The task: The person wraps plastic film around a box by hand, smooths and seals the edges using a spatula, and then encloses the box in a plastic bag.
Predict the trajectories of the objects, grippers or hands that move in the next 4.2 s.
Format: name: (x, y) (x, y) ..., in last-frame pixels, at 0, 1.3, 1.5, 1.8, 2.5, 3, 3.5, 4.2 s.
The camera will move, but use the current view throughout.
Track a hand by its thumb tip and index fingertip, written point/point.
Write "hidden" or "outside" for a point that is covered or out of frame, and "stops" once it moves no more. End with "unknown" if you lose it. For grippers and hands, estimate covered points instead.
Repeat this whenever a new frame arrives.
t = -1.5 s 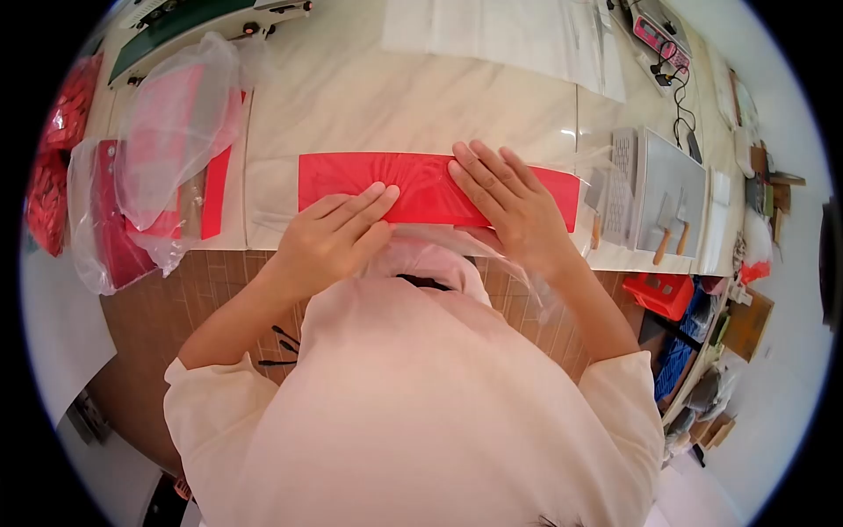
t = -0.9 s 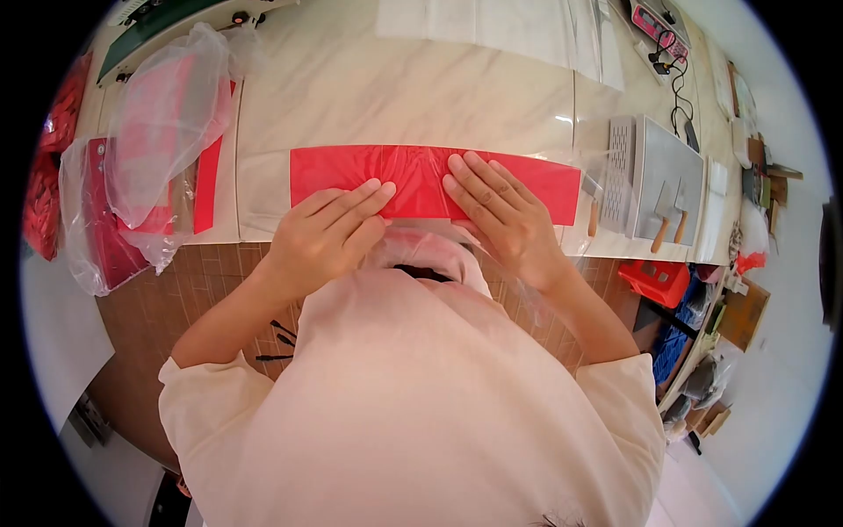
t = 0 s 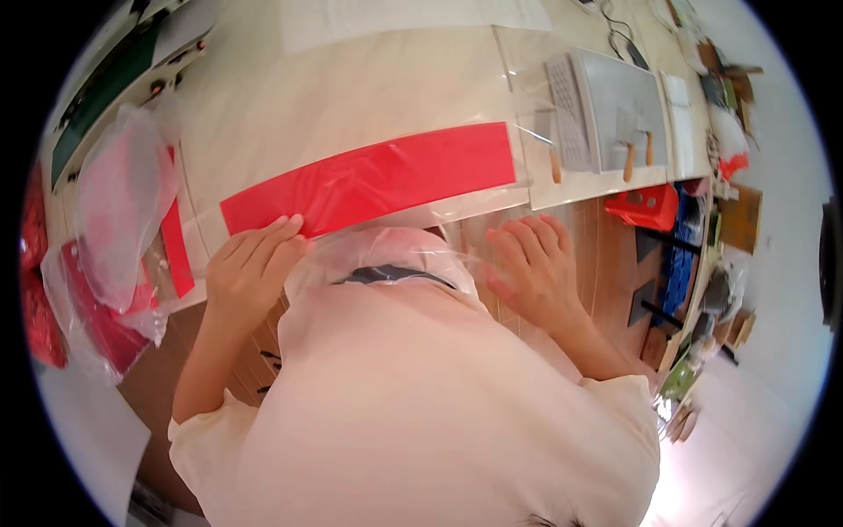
red box: (375, 179) (335, 169) (335, 166) (336, 175) (334, 181) (341, 178) stops
clear plastic film: (385, 200) (337, 173) (337, 171) (337, 180) (335, 183) (344, 185) (343, 180) (345, 178)
left hand: (300, 245)/(292, 246) (270, 212)/(253, 207) (272, 212)/(255, 205) (276, 217)/(257, 218) (269, 228)/(250, 229) (270, 231)/(251, 229) (256, 226)/(245, 229) (270, 218)/(257, 212)
right hand: (492, 267)/(495, 238) (370, 153)/(379, 149) (377, 150)/(383, 146) (374, 161)/(383, 157) (391, 190)/(403, 174) (432, 184)/(446, 176) (423, 162)/(431, 155) (426, 158)/(440, 154)

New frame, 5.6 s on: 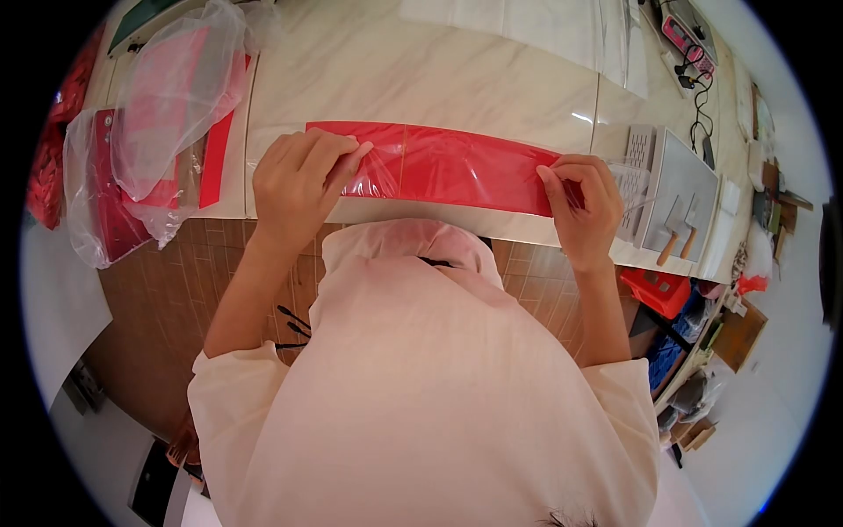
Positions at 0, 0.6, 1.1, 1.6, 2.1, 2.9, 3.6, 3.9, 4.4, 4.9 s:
right hand: (541, 169)/(558, 177) (536, 164)/(553, 173) (538, 160)/(554, 170) (537, 164)/(557, 174) (535, 168)/(557, 174) (558, 210)/(582, 198) (579, 203)/(595, 209) (578, 199)/(597, 210) (576, 194)/(594, 205) (534, 190)/(534, 167)

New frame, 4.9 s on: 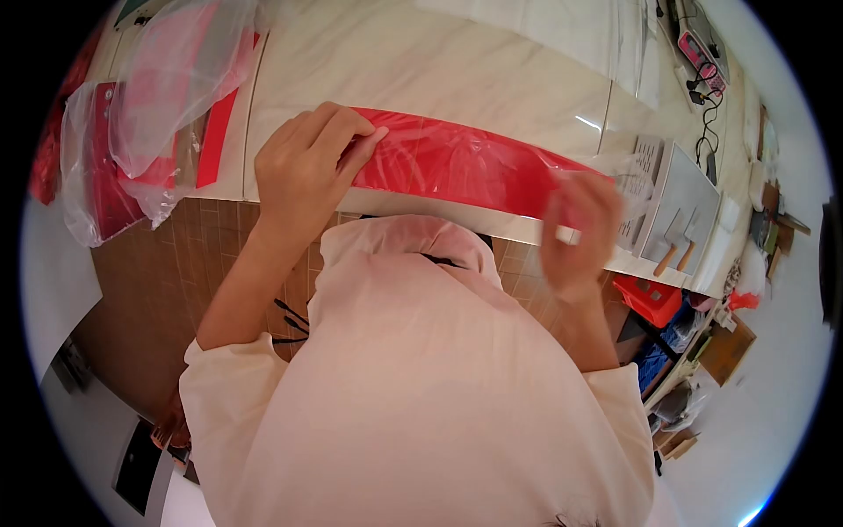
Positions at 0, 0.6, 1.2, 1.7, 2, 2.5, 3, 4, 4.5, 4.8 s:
left hand: (371, 128)/(357, 132) (364, 143)/(348, 139) (372, 163)/(354, 147) (366, 145)/(355, 145) (369, 139)/(357, 136) (370, 140)/(357, 137) (371, 131)/(359, 128) (372, 130)/(358, 128) (370, 131)/(394, 120) (367, 129)/(406, 121)
right hand: (550, 195)/(556, 173) (522, 198)/(550, 160) (527, 207)/(544, 201) (542, 192)/(559, 194) (545, 185)/(556, 188) (547, 195)/(569, 198) (547, 182)/(565, 190) (544, 177)/(562, 186) (552, 168)/(568, 157) (579, 160)/(589, 144)

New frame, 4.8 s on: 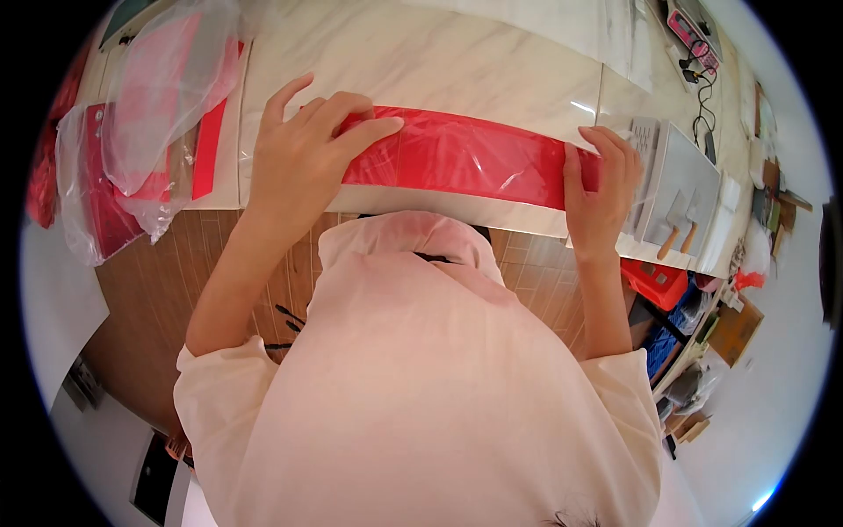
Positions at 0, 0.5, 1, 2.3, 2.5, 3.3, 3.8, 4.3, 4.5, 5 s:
red box: (454, 154) (486, 171) (470, 162) (435, 157) (436, 158) (435, 159) (427, 153) (425, 154) (433, 149) (459, 161)
clear plastic film: (454, 154) (486, 171) (470, 162) (432, 145) (434, 149) (435, 159) (427, 153) (425, 154) (433, 149) (459, 161)
metal spatula with wooden handle: (674, 220) (674, 220) (689, 220) (451, 189) (464, 171) (495, 118) (390, 175) (308, 120) (308, 76) (431, 199)
left hand: (350, 131)/(388, 120) (345, 137)/(383, 122) (348, 140)/(388, 124) (360, 130)/(387, 79) (357, 130)/(386, 77) (296, 126)/(291, 68) (273, 143)/(285, 158) (261, 128)/(274, 156) (257, 126)/(267, 154) (250, 136)/(255, 160)
right hand: (572, 146)/(581, 129) (693, 236)/(699, 240) (695, 227)/(685, 232) (529, 202)/(526, 177) (542, 188)/(540, 163) (579, 150)/(577, 128) (473, 140)/(448, 120) (379, 56)/(360, 46) (388, 28)/(383, 17) (451, 287)/(468, 257)

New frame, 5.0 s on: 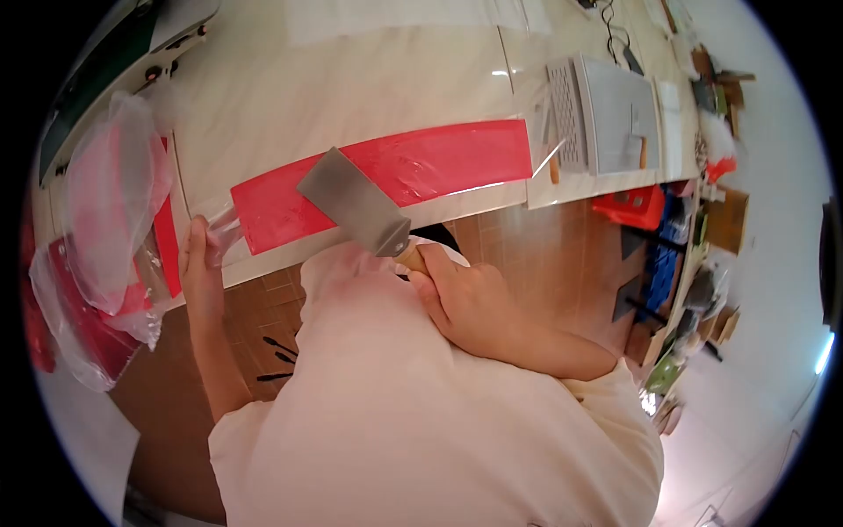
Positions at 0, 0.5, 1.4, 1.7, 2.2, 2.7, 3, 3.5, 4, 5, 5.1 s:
red box: (385, 171) (383, 175) (375, 170) (379, 170) (380, 163) (380, 163) (380, 163) (338, 187) (297, 115) (454, 116) (454, 116)
clear plastic film: (385, 171) (383, 175) (375, 170) (379, 170) (380, 163) (380, 163) (380, 163) (340, 192) (319, 122) (425, 123) (425, 123)
metal spatula with wooden handle: (366, 215) (407, 200) (512, 168) (523, 166) (641, 164) (605, 134) stops
left hand: (196, 222)/(209, 240) (190, 223)/(204, 225) (185, 227)/(200, 214) (191, 215)/(203, 234) (153, 253)/(151, 240) (216, 330)/(201, 333) (256, 313)/(244, 313) (293, 245)/(301, 231) (156, 245)/(158, 195) (338, 128)/(296, 110) (584, 118)/(554, 84)
right hand: (413, 286)/(419, 254) (445, 266)/(456, 264) (524, 228)/(533, 238) (537, 224)/(542, 236) (642, 178)/(627, 181) (604, 150)/(601, 159) (610, 102)/(609, 85) (317, 225)/(264, 160) (455, 121)/outside (641, 135)/(651, 129) (642, 141)/(650, 145)

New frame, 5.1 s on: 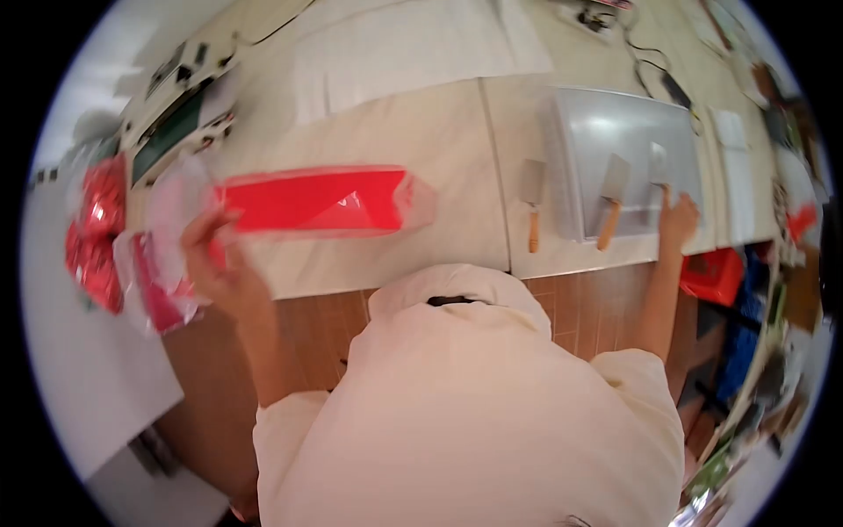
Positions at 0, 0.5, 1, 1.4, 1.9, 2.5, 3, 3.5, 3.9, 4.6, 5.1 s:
red box: (311, 200) (311, 200) (311, 200) (328, 205) (321, 202) (321, 201) (319, 197) (312, 198) stops
metal spatula with wooden handle: (661, 178) (664, 160) (518, 185) (494, 210) (469, 205) (421, 207) (411, 206) (444, 200) (453, 239) (421, 214) (409, 197)
left hand: (227, 225)/(215, 208) (413, 213)/(376, 200) (392, 199)/(380, 209) (384, 202)/(365, 219) (377, 200)/(362, 213) (367, 247)/(357, 225) (352, 225)/(344, 216) (354, 213)/(342, 208) (362, 199)/(349, 194) (347, 174)/(347, 167) (356, 149)/(336, 121)
right hand: (668, 191)/(682, 196) (664, 182)/(673, 184) (554, 204)/(561, 186) (540, 223)/(543, 206) (515, 217)/(517, 203) (460, 218)/(465, 203) (449, 219)/(454, 205) (489, 227)/(488, 205) (496, 255)/(495, 232) (459, 225)/(458, 204) (447, 202)/(449, 183)

